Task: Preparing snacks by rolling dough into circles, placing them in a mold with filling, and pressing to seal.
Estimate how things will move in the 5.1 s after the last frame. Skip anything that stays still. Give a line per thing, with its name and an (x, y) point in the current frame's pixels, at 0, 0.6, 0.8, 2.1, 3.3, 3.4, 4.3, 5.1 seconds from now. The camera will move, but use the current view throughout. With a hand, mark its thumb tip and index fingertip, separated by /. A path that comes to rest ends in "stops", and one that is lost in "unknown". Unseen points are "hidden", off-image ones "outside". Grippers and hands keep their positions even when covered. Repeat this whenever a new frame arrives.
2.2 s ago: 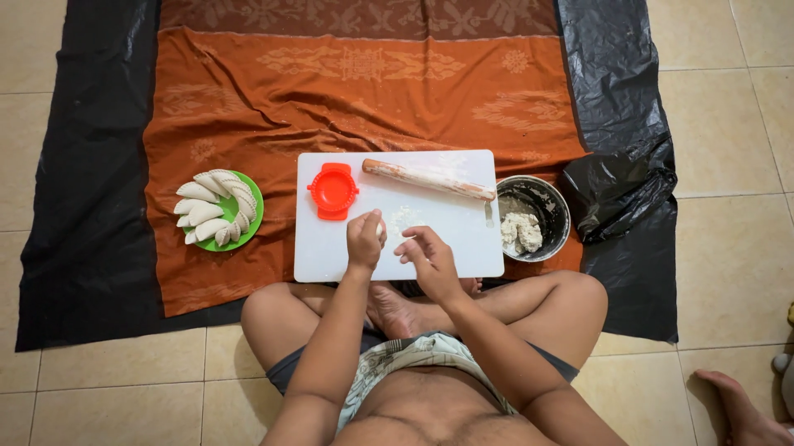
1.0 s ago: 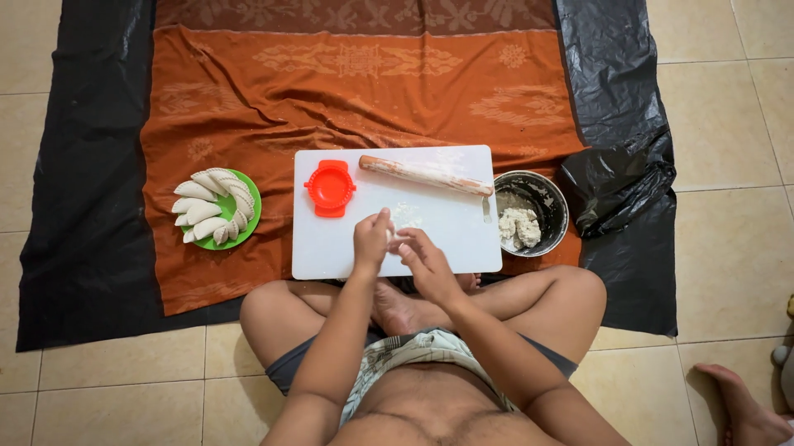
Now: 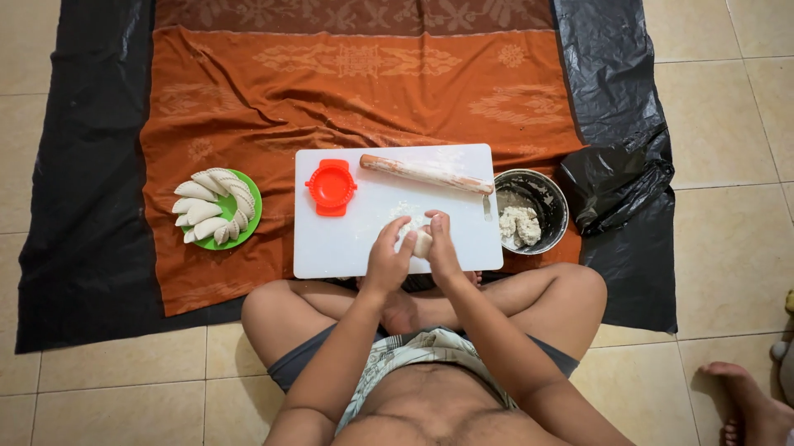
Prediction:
small white dough ball: (421, 243) (395, 239) (408, 244) (418, 236) (413, 243) (415, 239) hidden (438, 245)
left hand: (417, 233)/(411, 219) (388, 209)/(397, 244) (392, 211)/(401, 214) (408, 216)/(414, 215) (400, 215)/(407, 223) (407, 220)/(409, 217) (393, 219)/(393, 251) (420, 238)/(417, 230)
right hand: (441, 216)/(430, 213) (409, 250)/(400, 232) (419, 232)/(400, 228) (424, 232)/(411, 227) (421, 242)/(409, 224) (424, 230)/(412, 233) (413, 257)/(405, 240) (446, 215)/(438, 231)

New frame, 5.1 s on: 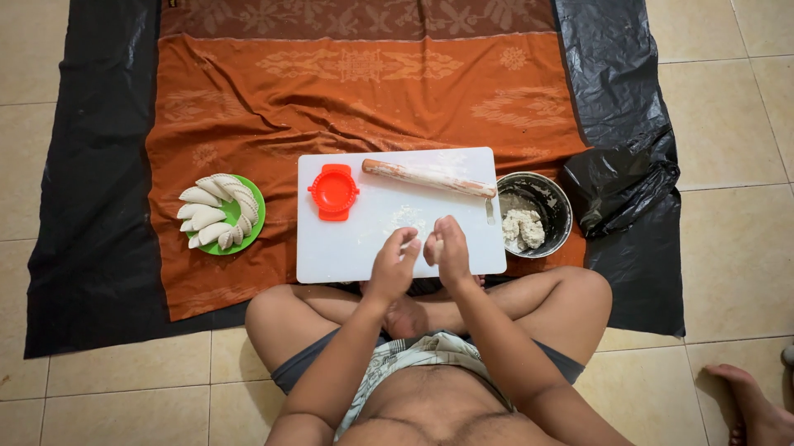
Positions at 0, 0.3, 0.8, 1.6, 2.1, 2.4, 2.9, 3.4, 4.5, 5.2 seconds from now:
small white dough ball: (437, 248) (378, 228) (404, 248) (407, 248) (410, 248) (433, 243) (379, 230) hidden (400, 241) (423, 242)
left hand: (418, 241)/(416, 233) (385, 218)/(391, 219) (387, 219)/(407, 232) (380, 219)/(386, 234) (400, 222)/(402, 232) (414, 237)/(412, 250) (390, 212)/(394, 233) (390, 216)/(404, 217) (386, 212)/(401, 239) (411, 230)/(406, 217)
right hand: (444, 218)/(437, 234) (432, 240)/(406, 218) (415, 252)/(399, 226) (413, 250)/(402, 223) (421, 231)/(403, 226) (416, 230)/(426, 235) (419, 239)/(406, 224) (421, 229)/(406, 229) (427, 248)/(416, 223) (433, 219)/(433, 220)

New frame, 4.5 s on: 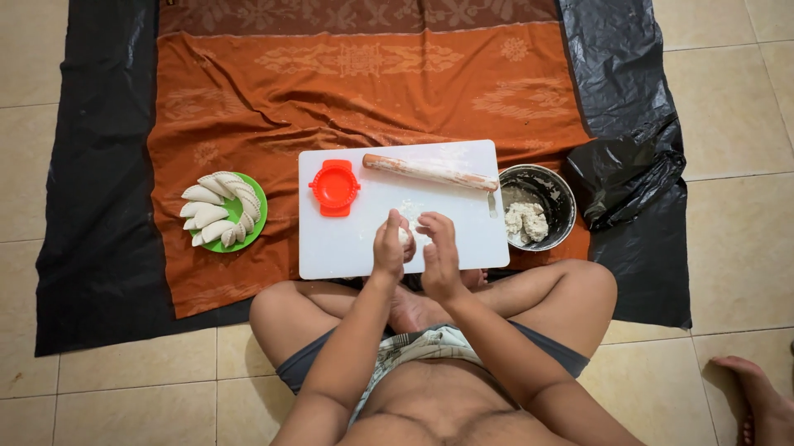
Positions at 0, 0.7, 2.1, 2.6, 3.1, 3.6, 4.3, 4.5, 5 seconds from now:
small white dough ball: (402, 237) (425, 238) (419, 232) (384, 224) (410, 230) (435, 236) (403, 233) (408, 241) (411, 235)
left hand: (388, 207)/(404, 234) (413, 225)/(408, 212) (422, 229)/(408, 221) (396, 212)/(398, 224) (402, 212)/(409, 210) (422, 230)/(412, 227) (401, 210)/(405, 243) (391, 210)/(402, 217) (425, 252)/(411, 230)
right hand: (429, 243)/(418, 218) (436, 215)/(436, 216) (431, 208)/(434, 214) (419, 234)/(413, 227) (422, 217)/(426, 228) (446, 208)/(441, 215) (440, 227)/(422, 212) (416, 231)/(403, 222) (404, 239)/(411, 232)

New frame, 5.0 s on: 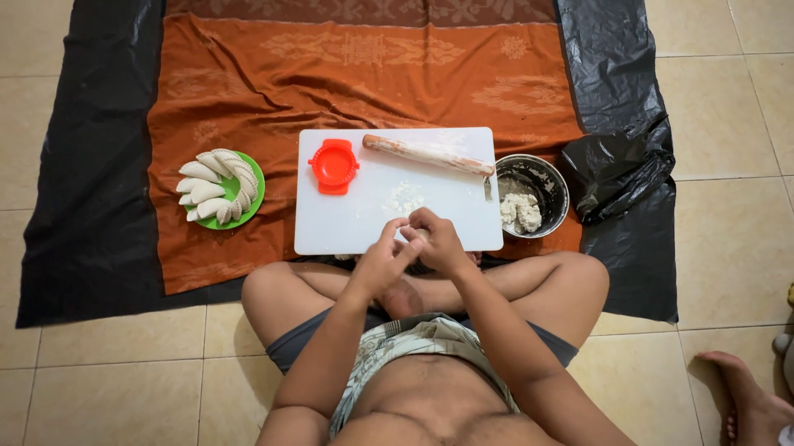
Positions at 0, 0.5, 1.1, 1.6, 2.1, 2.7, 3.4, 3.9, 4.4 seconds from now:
small white dough ball: (410, 228) (414, 222) (408, 232) (422, 232) (435, 231) (398, 224) (431, 229) (391, 214) hidden
left hand: (425, 243)/(410, 222) (423, 225)/(415, 207) (410, 211)/(413, 222) (428, 232)/(406, 205) (421, 226)/(416, 211) (413, 205)/(402, 223) (428, 224)/(427, 212) (380, 184)/(389, 200) (381, 183)/(405, 186)
right hand: (403, 231)/(410, 225) (435, 215)/(429, 205) (430, 268)/(415, 217) (430, 213)/(420, 206) (450, 210)/(447, 203) (441, 258)/(420, 215) (444, 203)/(438, 206) (427, 226)/(410, 208) (418, 208)/(415, 210)

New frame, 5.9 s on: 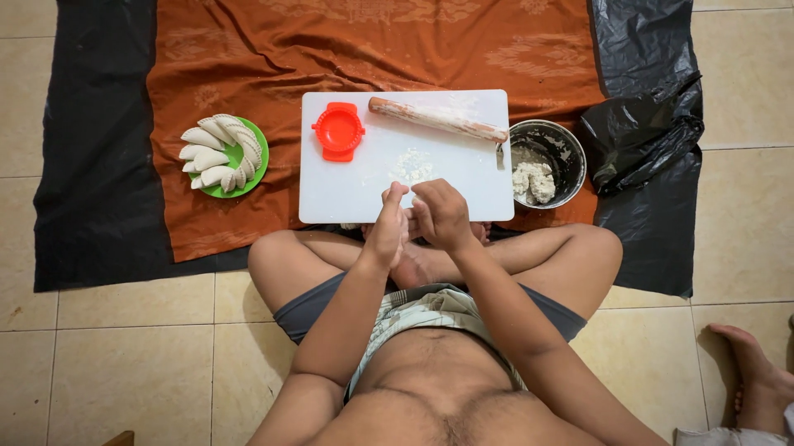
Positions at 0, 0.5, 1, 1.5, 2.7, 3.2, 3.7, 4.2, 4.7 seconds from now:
small white dough ball: hidden (434, 209) (378, 194) (406, 209) (386, 196) (412, 198) (433, 200) (361, 192) hidden
left hand: (397, 177)/(410, 184) (419, 197)/(419, 188) (383, 176)/(391, 182) (389, 173)/(393, 176) (399, 174)/(402, 197) (402, 179)/(403, 176) (410, 201)/(390, 179) (368, 166)/(371, 173) (401, 173)/(393, 169)
right hand: (414, 203)/(410, 187) (413, 203)/(423, 209) (434, 214)/(416, 181) (418, 226)/(396, 187) (447, 224)/(420, 196) (415, 204)/(416, 208) (417, 200)/(427, 188) (433, 200)/(398, 176) (406, 182)/(403, 193)

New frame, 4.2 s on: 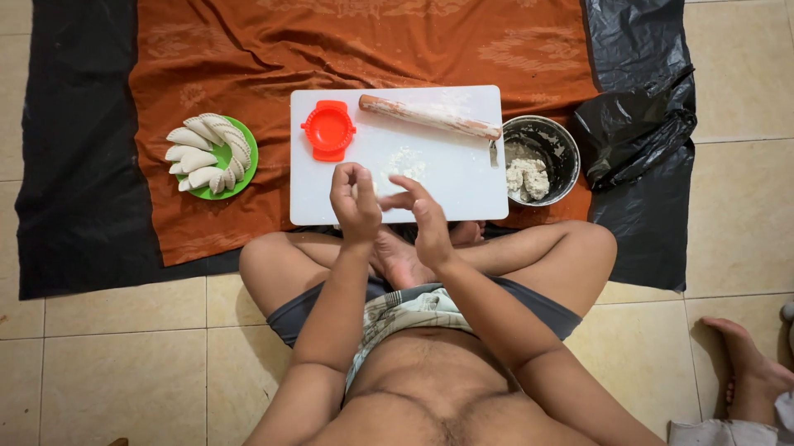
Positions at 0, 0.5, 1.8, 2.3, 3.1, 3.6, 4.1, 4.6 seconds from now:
small white dough ball: (355, 192) hidden (403, 200) (424, 197) (359, 201) (412, 198) (394, 198) hidden
left hand: (361, 165)/(365, 173) (395, 172)/(387, 168) (384, 172)/(398, 191) (397, 178)/(403, 178) (371, 177)/(375, 206) (403, 185)/(404, 184) (410, 192)/(397, 179) (394, 182)/(396, 212)
right hand: (427, 200)/(392, 176) (400, 182)/(397, 192) (417, 196)/(408, 174) (408, 191)/(421, 186) (400, 201)/(392, 195) (417, 181)/(413, 194) (429, 184)/(410, 169) (418, 203)/(398, 181)

